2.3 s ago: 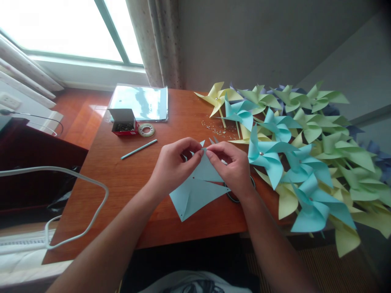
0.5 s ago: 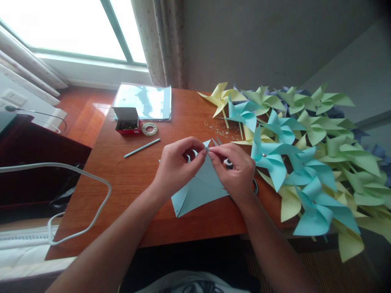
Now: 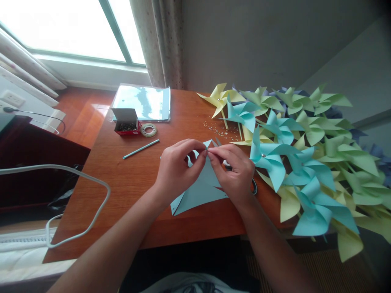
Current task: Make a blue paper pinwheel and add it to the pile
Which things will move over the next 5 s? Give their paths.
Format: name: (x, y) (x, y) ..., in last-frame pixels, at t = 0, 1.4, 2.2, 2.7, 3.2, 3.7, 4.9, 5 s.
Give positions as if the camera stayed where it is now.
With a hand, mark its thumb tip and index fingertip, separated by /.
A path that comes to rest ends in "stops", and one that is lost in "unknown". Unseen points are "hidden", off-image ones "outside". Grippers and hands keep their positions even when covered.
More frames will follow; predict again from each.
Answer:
black and white scissors: (228, 165) (228, 165) (228, 165) (228, 165) (230, 167) (236, 160) (227, 169) (227, 169)
left hand: (204, 154)/(206, 155) (212, 157)/(210, 161) (212, 159)/(210, 161) (209, 156)/(207, 160) (207, 154)/(206, 157) (209, 155)/(207, 158) (208, 160)/(213, 161) (209, 160)/(213, 161)
right hand: (212, 154)/(206, 153) (212, 154)/(212, 155) (212, 153)/(212, 155) (229, 151)/(225, 151) (235, 186)/(239, 171) (228, 179)/(233, 159) (225, 185)/(229, 166) (226, 185)/(229, 166)

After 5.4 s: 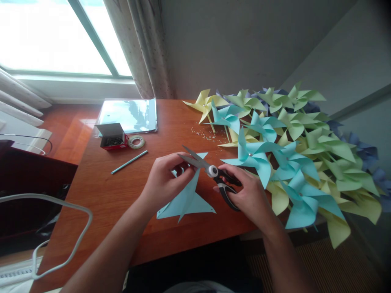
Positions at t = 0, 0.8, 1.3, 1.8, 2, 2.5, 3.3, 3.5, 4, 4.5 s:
blue paper square with diagonal cuts: (186, 195) (180, 197) (180, 197) (180, 197) (180, 197) (180, 197) (180, 197) (179, 190) (179, 192) (179, 193)
black and white scissors: (214, 173) (221, 166) (218, 167) (216, 166) (214, 167) (215, 168) (204, 151) stops
left hand: (195, 168)/(200, 169) (201, 169)/(192, 171) (202, 171)/(193, 171) (202, 170)/(192, 169) (200, 168)/(191, 169) (201, 167)/(191, 169) (197, 165)/(193, 159) (192, 162)/(192, 160) (192, 163)/(193, 162) (193, 158)/(189, 164)
right hand: (217, 187)/(216, 170) (218, 183)/(221, 167) (223, 182)/(226, 166) (222, 184)/(225, 165) (221, 185)/(222, 166) (223, 188)/(222, 168) (198, 167)/(195, 159) (198, 169)/(196, 162) (198, 171)/(196, 164) (197, 172)/(194, 164)

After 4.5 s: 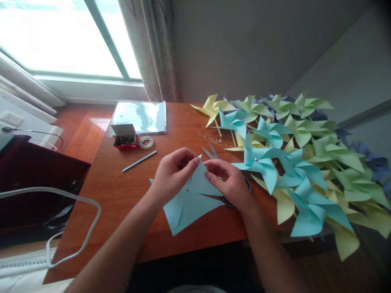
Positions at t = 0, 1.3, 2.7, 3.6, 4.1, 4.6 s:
blue paper square with diagonal cuts: (189, 193) (189, 192) (196, 176) (193, 176) (186, 170) (182, 176)
left hand: (203, 160)/(198, 166) (195, 153)/(193, 160) (185, 147)/(182, 145) (183, 146)/(176, 139) (173, 142)/(170, 141) (179, 148)/(179, 145)
right hand: (205, 174)/(202, 166) (207, 173)/(205, 168) (224, 168)/(222, 165) (218, 166)/(220, 160) (211, 168)/(215, 168) (221, 160)/(221, 170)

